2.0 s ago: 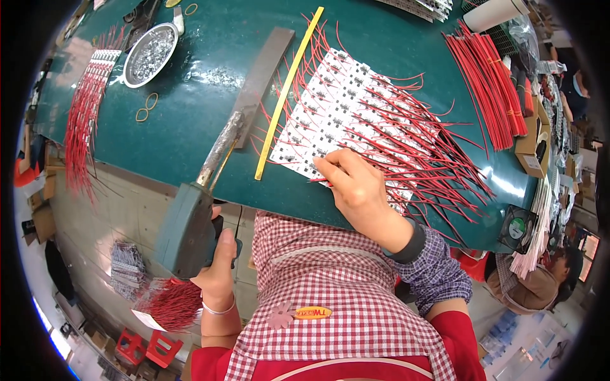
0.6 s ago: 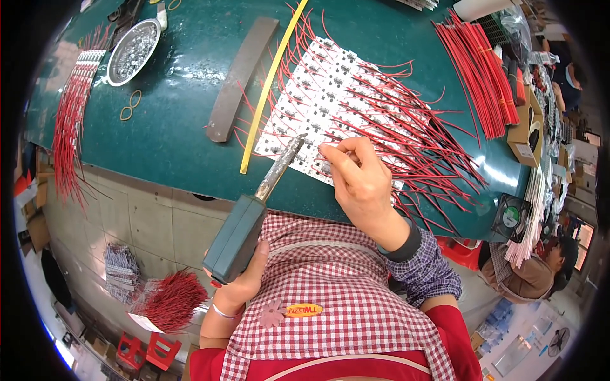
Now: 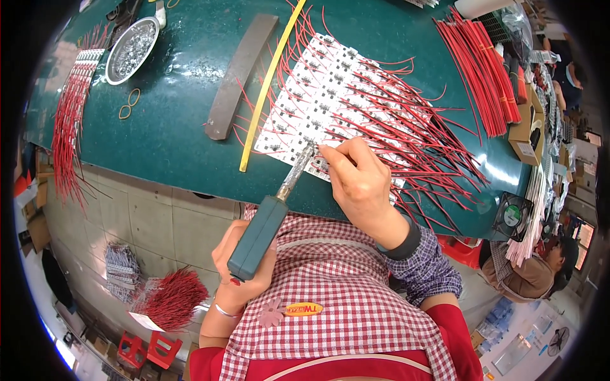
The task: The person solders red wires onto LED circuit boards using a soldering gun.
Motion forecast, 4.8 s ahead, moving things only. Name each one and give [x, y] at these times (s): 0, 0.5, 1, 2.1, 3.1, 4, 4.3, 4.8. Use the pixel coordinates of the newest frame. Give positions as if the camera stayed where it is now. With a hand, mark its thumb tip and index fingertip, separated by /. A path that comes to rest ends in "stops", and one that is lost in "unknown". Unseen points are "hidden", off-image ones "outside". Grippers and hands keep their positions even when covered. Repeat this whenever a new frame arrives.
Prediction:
dark green soldering gun: [262, 229] [260, 233] [264, 234] [248, 238] [255, 243] [255, 241] [257, 242] [250, 244]
left hand: [270, 242]/[266, 231] [267, 244]/[265, 235] [269, 246]/[267, 235] [262, 254]/[257, 239] [264, 253]/[260, 243] [263, 253]/[260, 243] [264, 253]/[261, 244] [260, 257]/[256, 249]
right hand: [332, 160]/[324, 149] [331, 161]/[323, 147] [333, 161]/[322, 148] [339, 166]/[329, 148] [326, 176]/[319, 164] [327, 182]/[318, 163] stops

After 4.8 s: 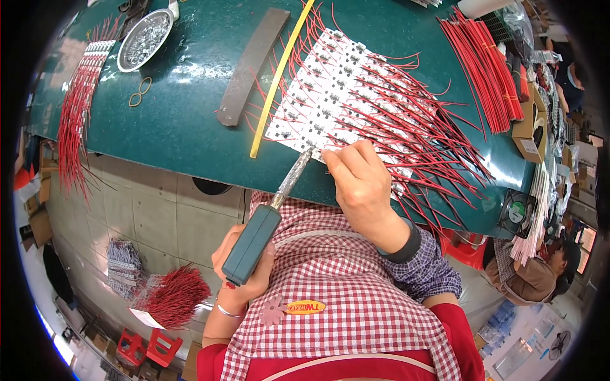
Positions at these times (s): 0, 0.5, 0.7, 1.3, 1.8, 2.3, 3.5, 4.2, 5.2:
dark green soldering gun: [256, 235] [258, 233] [259, 233] [231, 240] [259, 236] [239, 238] [106, 104] [102, 93] [102, 93]
long thin yellow strip: [278, 72] [278, 72] [278, 72] [278, 72] [278, 72] [278, 72] [278, 72] [287, 48] [226, 73]
left hand: [267, 249]/[263, 240] [268, 247]/[264, 239] [266, 248]/[262, 239] [249, 247]/[244, 235] [266, 245]/[265, 237] [256, 246]/[252, 234] [102, 94]/[104, 99] [258, 110]/[252, 109] [208, 169]/[204, 149]
right hand: [333, 174]/[328, 153] [333, 175]/[327, 154] [333, 175]/[327, 154] [333, 174]/[328, 154] [334, 172]/[325, 154] [335, 170]/[326, 154] [426, 43]/[441, 21] [327, 95]/[335, 51] [334, 100]/[330, 59]

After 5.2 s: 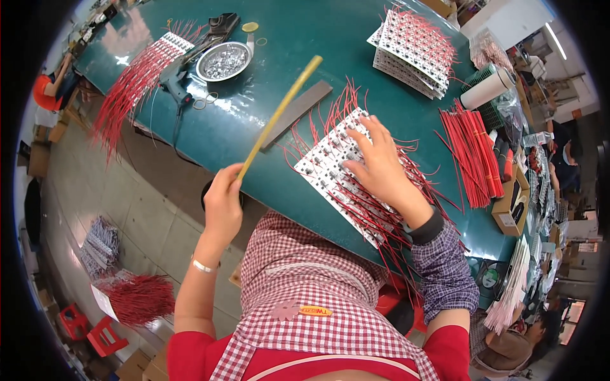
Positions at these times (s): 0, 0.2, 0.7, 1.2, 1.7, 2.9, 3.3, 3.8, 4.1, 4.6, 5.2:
long thin yellow strip: [275, 117] [248, 153] [235, 192] [251, 204] [263, 207] [323, 144] [328, 138] [331, 137] [333, 143] [336, 148] [345, 153]
left hand: [239, 183]/[242, 165] [221, 221]/[225, 208] [198, 248]/[203, 245] [204, 253]/[208, 251] [217, 248]/[220, 244] [282, 183]/[281, 181] [290, 172]/[288, 171] [289, 173]/[290, 174] [295, 179]/[293, 176] [301, 190]/[300, 187] [303, 198]/[319, 178]
right hand: [347, 161]/[352, 130] [303, 177]/[304, 164] [299, 170]/[302, 163] [315, 149]/[318, 145] [343, 149]/[344, 144] [352, 168]/[346, 158] [352, 168]/[347, 157] [393, 128]/[387, 107] [381, 124]/[369, 106] [383, 120]/[372, 111] [393, 128]/[379, 122]

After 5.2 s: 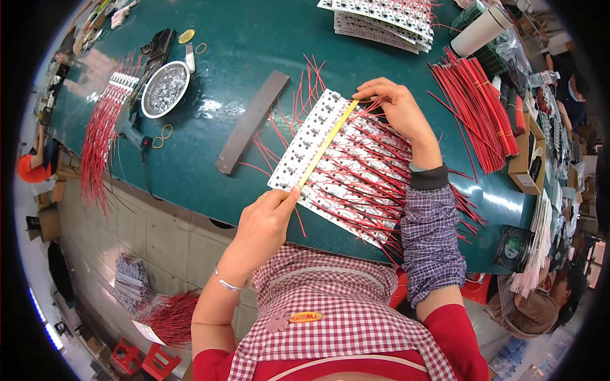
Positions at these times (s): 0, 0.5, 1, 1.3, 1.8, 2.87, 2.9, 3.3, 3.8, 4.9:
dark green soldering gun: [128, 126] [128, 126] [128, 126] hidden hidden [130, 121] [129, 120] [116, 130] [97, 169] [270, 149]
long thin yellow strip: [326, 143] [323, 141] [322, 135] [297, 147] [219, 63] [223, 89] stops
handful of red wires: hidden hidden hidden hidden hidden hidden hidden [470, 101] [481, 92] [412, 145]
left hand: [288, 209]/[298, 185] [280, 216]/[296, 183] [283, 211]/[293, 183] [256, 214]/[262, 189] [201, 116]/[197, 100] [133, 147]/[123, 155] [134, 144]/[125, 155] [122, 138]/[116, 147] [106, 174]/[104, 154] [287, 183]/[269, 158]
right hand: [376, 99]/[357, 97] [379, 114]/[353, 94] [379, 116]/[355, 92] [312, 192]/[316, 152] [321, 199]/[323, 165] [444, 108]/[451, 98] [445, 108]/[451, 99] [453, 97]/[455, 92] [424, 86]/[423, 76] [371, 130]/[360, 113]

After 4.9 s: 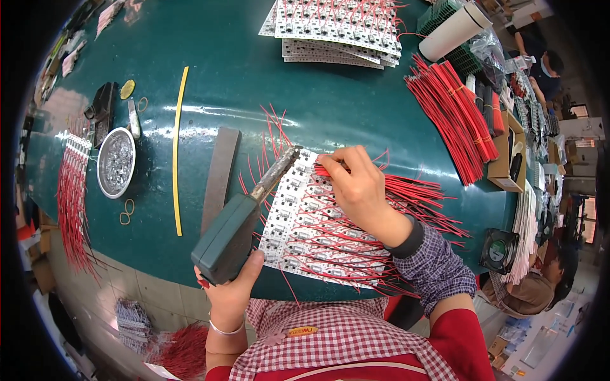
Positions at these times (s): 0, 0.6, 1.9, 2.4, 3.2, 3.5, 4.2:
dark green soldering gun: [232, 231] [239, 224] [263, 225] [265, 223] [253, 226] [259, 225] [269, 226]
left hand: [257, 253]/[234, 228] [259, 246]/[246, 226] [271, 245]/[264, 234] [269, 245]/[264, 238] [260, 245]/[255, 235] [264, 247]/[258, 237] [270, 248]/[261, 243]

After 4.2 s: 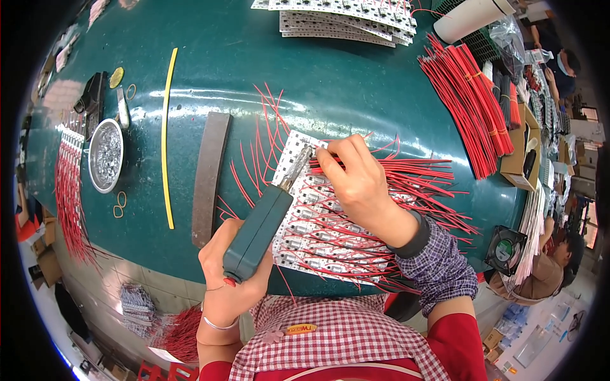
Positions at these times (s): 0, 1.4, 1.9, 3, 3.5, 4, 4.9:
dark green soldering gun: [261, 225] [239, 241] [248, 241] [251, 244] [259, 245] [240, 259] [243, 255]
handful of red wires: [387, 173] [386, 186] [387, 184] [387, 185] [387, 186] [387, 187] [382, 194]
left hand: [264, 244]/[254, 239] [257, 258]/[246, 241] [259, 257]/[254, 244] [259, 261]/[252, 246] [264, 261]/[257, 255] [255, 271]/[248, 258] [255, 270]/[248, 257]
right hand: [332, 171]/[321, 150] [336, 180]/[318, 161] [328, 183]/[318, 165] [328, 183]/[316, 166] [325, 183]/[315, 167] [330, 183]/[316, 166] [332, 196]/[310, 178]

